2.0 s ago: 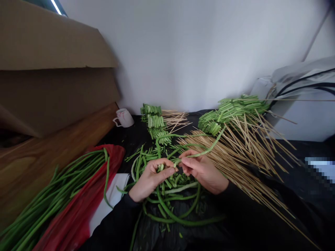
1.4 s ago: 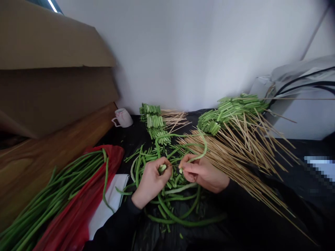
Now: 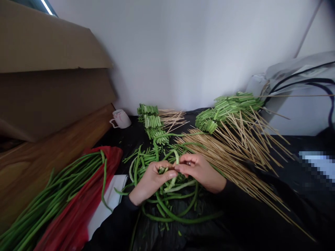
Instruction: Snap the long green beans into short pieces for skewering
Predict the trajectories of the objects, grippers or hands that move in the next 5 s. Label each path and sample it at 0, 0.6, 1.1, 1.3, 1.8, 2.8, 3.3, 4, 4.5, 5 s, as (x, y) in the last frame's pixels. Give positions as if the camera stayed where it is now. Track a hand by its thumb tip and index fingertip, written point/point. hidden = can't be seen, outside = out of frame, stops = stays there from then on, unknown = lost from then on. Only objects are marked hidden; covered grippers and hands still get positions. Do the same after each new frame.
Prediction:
pale green long bean: (177, 157) (179, 159) (186, 151) (186, 152) (171, 152) (175, 156) (172, 158) (174, 159) (173, 165) (173, 164)
handful of short bean pieces: (163, 170) (165, 173) (152, 161) (152, 162) (159, 166) (164, 169) (157, 166) (150, 161) (162, 170) (158, 166)
left hand: (178, 171)/(177, 174) (182, 175)/(177, 182) (163, 157)/(165, 160) (151, 149)/(154, 155) (171, 164)/(171, 162) (174, 167)/(177, 164) (170, 166)/(173, 163) (163, 156)/(166, 158) (174, 167)/(174, 167) (172, 165)/(172, 168)
right hand: (174, 167)/(179, 171) (173, 170)/(178, 172) (177, 161)/(178, 163) (182, 155)/(183, 161) (171, 168)/(173, 172) (178, 171)/(179, 176) (196, 151)/(193, 153) (183, 159)/(180, 160) (180, 165)/(176, 164) (176, 164)/(176, 172)

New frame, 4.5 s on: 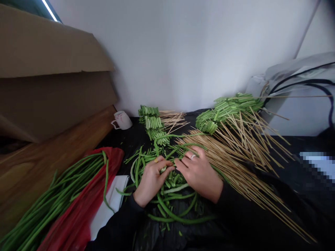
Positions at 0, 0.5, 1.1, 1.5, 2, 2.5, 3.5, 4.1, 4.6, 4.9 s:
pale green long bean: (173, 165) (173, 164) (174, 166) (172, 162) (175, 160) (171, 167) (167, 159) (168, 157) (171, 162) (173, 168)
handful of short bean pieces: (163, 169) (158, 166) (163, 171) (157, 165) (145, 161) (157, 165) (146, 158) (145, 158) (151, 165) (152, 164)
left hand: (174, 167)/(174, 167) (172, 165)/(172, 168) (175, 169)/(175, 172) (170, 161)/(171, 162) (142, 148)/(144, 149) (170, 165)/(171, 163) (157, 154)/(155, 158) (157, 153)/(155, 156) (165, 160)/(165, 156) (173, 170)/(177, 167)
right hand: (180, 165)/(177, 164) (176, 163)/(176, 172) (179, 168)/(177, 171) (177, 164)/(171, 161) (176, 159)/(174, 164) (171, 167)/(171, 177) (184, 158)/(186, 162) (187, 153)/(182, 148) (182, 163)/(181, 167) (180, 167)/(176, 165)

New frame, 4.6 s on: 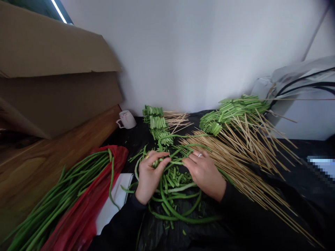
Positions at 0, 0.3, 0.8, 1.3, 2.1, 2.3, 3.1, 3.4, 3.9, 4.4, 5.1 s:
pale green long bean: (176, 161) (178, 167) (177, 163) (180, 164) (174, 163) (175, 163) (177, 167) (175, 166) (177, 165) (179, 166) (168, 160)
handful of short bean pieces: (156, 163) (157, 163) (160, 162) (150, 162) (158, 161) (159, 162) (163, 164) (162, 163) (165, 167) (166, 168) (155, 160)
left hand: (170, 159)/(170, 155) (178, 170)/(181, 167) (173, 160)/(173, 160) (153, 150)/(153, 151) (171, 159)/(171, 158) (173, 160)/(170, 160) (176, 163)/(176, 162) (175, 161)/(176, 160) (180, 166)/(179, 165) (180, 168)/(180, 166) (168, 156)/(168, 157)
right hand: (186, 163)/(185, 167) (184, 167)/(180, 164) (180, 166)/(182, 173) (180, 162)/(180, 173) (178, 168)/(177, 178) (180, 166)/(177, 174) (185, 174)/(187, 182) (182, 171)/(181, 177) (201, 150)/(200, 154) (184, 163)/(179, 162) (190, 162)/(186, 161)

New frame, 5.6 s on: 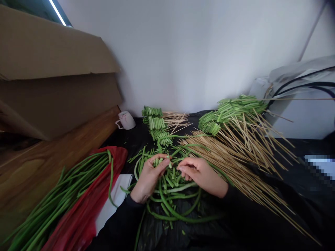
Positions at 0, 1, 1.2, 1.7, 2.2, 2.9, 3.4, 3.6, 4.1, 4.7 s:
handful of short bean pieces: (158, 162) (155, 160) (154, 161) (149, 159) (158, 165) (158, 164) (164, 172) (166, 175) (164, 179) (169, 174)
curved dark green long bean: (181, 218) (181, 218) (180, 217) (180, 216) (180, 215) (181, 220) (183, 221) (183, 221) (183, 222) (185, 225)
left hand: (170, 159)/(170, 158) (165, 155)/(166, 159) (167, 156)/(164, 161) (159, 151)/(164, 154) (170, 162)/(170, 160) (171, 161)/(172, 166) (175, 173)/(175, 178) (173, 172)/(174, 180) (173, 172)/(172, 178) (176, 171)/(179, 178)
right hand: (179, 168)/(178, 171) (201, 155)/(194, 150) (200, 150)/(197, 149) (199, 151)/(191, 147) (195, 154)/(189, 149) (182, 164)/(179, 153) (182, 171)/(182, 174) (180, 172)/(180, 177) (178, 173)/(177, 176) (197, 154)/(190, 152)

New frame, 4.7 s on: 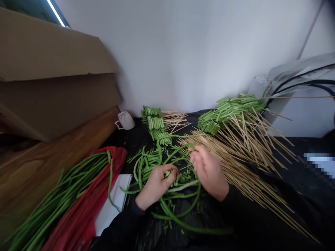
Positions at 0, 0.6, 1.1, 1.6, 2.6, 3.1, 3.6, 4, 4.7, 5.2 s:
handful of short bean pieces: (168, 174) (158, 166) (163, 170) (165, 172) (156, 163) (152, 162) (152, 167) (155, 164) (168, 180) (161, 171)
curved dark green long bean: (183, 225) (182, 226) (183, 226) (183, 225) (183, 228) (183, 229) (182, 229) (183, 229) (182, 235) (184, 231)
left hand: (175, 171)/(178, 178) (172, 162)/(173, 162) (174, 169)/(174, 169) (174, 170)/(175, 170) (168, 160)/(167, 162) (151, 150)/(152, 153) (157, 153)/(160, 155) (169, 161)/(168, 163) (179, 178)/(183, 177) (176, 171)/(173, 169)
right hand: (195, 154)/(189, 152) (182, 166)/(174, 150) (184, 167)/(186, 174) (182, 170)/(181, 171) (178, 167)/(180, 172) (179, 166)/(180, 170) (181, 164)/(180, 168) (177, 168)/(175, 170) (187, 151)/(187, 157) (185, 158)/(183, 156)

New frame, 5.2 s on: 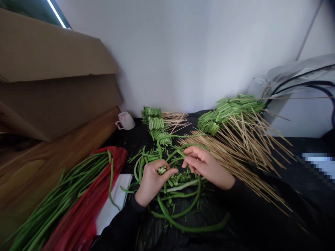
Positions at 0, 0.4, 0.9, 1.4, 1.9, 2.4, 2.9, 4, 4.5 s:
handful of short bean pieces: (162, 170) (162, 170) (162, 170) (160, 170) (159, 169) (151, 164) (154, 162) (167, 176) (161, 171)
curved dark green long bean: (184, 229) (185, 229) (181, 218) (182, 219) (178, 236) (178, 237) (179, 236) (182, 239) (182, 223)
left hand: (177, 171)/(173, 169) (174, 167)/(175, 164) (171, 166)/(172, 159) (173, 168)/(172, 167) (173, 166)/(171, 168) (151, 152)/(152, 155) (167, 160)/(165, 158) (176, 174)/(176, 174) (176, 168)/(173, 170)
right hand: (185, 158)/(183, 156) (182, 169)/(180, 167) (186, 163)/(184, 164) (182, 166)/(180, 166) (175, 173)/(177, 175) (177, 173)/(178, 176) (178, 170)/(179, 173) (179, 161)/(180, 166) (184, 162)/(179, 157)

